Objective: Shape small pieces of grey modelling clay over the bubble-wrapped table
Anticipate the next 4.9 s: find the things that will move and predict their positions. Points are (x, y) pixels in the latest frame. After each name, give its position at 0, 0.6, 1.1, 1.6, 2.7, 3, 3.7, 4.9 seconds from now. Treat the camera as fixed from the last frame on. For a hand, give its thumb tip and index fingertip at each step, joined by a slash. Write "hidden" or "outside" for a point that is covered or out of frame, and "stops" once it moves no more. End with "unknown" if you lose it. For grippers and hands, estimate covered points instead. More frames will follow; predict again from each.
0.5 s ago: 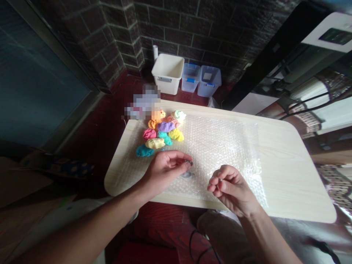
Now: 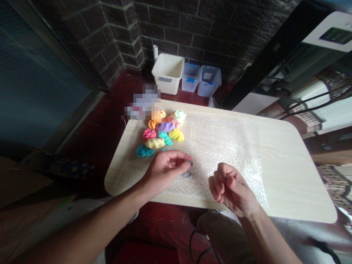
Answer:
right hand: (227, 179)/(225, 182) (224, 179)/(222, 176) (218, 171)/(213, 171) (212, 172)/(207, 167) (209, 169)/(209, 171) (208, 167)/(203, 163) (214, 165)/(207, 166) (207, 188)/(213, 184)

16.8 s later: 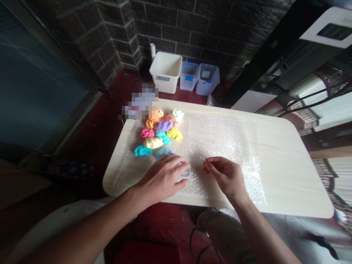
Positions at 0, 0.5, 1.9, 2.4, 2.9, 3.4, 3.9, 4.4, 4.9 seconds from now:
lump of grey modelling clay: (185, 173) (189, 174) (192, 180) (190, 178) (190, 180) (186, 179) stops
left hand: (187, 177)/(191, 168) (189, 177)/(194, 174) (195, 182)/(189, 187) (192, 181)/(192, 177) (193, 183)/(194, 180) (193, 179)/(191, 182) (196, 181)/(188, 189) (196, 181)/(189, 189) (193, 186)/(193, 185)
right hand: (205, 163)/(205, 162) (204, 163)/(203, 161) (198, 181)/(196, 182) (196, 178)/(194, 182) (195, 183)/(197, 182) (197, 181)/(192, 177) (197, 184)/(193, 184) (196, 183)/(195, 185) (194, 183)/(196, 185)

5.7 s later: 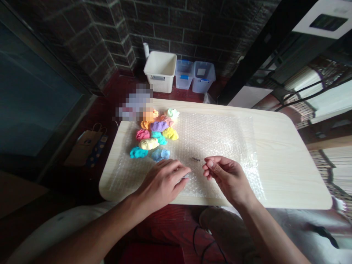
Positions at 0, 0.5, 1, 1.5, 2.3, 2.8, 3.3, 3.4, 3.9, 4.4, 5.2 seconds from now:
small segmented dark grey clay piece: (196, 159) (196, 159) (196, 159) (196, 159) (196, 159) (196, 159) (196, 159) (196, 159) (196, 159) (194, 161) (190, 165)
lump of grey modelling clay: (186, 176) (186, 178) (181, 190) (177, 188) (178, 173) (178, 176) stops
left hand: (187, 178)/(191, 173) (193, 181)/(197, 171) (196, 180)/(193, 178) (189, 172)/(189, 173) (182, 172)/(184, 171) (176, 174)/(178, 178) (188, 178)/(190, 172) (188, 176)/(190, 171) (191, 180)/(194, 171) (200, 163)/(205, 159) (191, 166)/(192, 160)
right hand: (207, 164)/(204, 163) (193, 180)/(191, 176) (196, 181)/(190, 178) (210, 160)/(207, 157) (212, 160)/(209, 158) (212, 164)/(211, 165) (213, 163)/(210, 160) (217, 160)/(211, 162) (232, 169)/(226, 166) (256, 165)/(250, 166) (233, 174)/(223, 163)

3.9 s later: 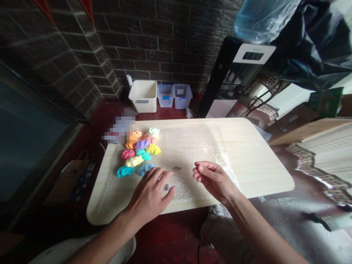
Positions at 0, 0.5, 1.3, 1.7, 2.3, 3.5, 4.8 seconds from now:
small segmented dark grey clay piece: (178, 168) (175, 169) (169, 172) (160, 169) (162, 172) (162, 172) (164, 175)
left hand: (173, 186)/(175, 177) (181, 169)/(185, 166) (169, 172)/(171, 167) (157, 171)/(161, 168) (161, 173)/(164, 171) (160, 174)/(163, 171) (161, 176)/(165, 174)
right hand: (198, 167)/(197, 166) (215, 161)/(214, 163) (196, 171)/(190, 164) (190, 175)/(187, 176) (192, 181)/(190, 176) (194, 181)/(197, 180) (182, 178)/(178, 178)

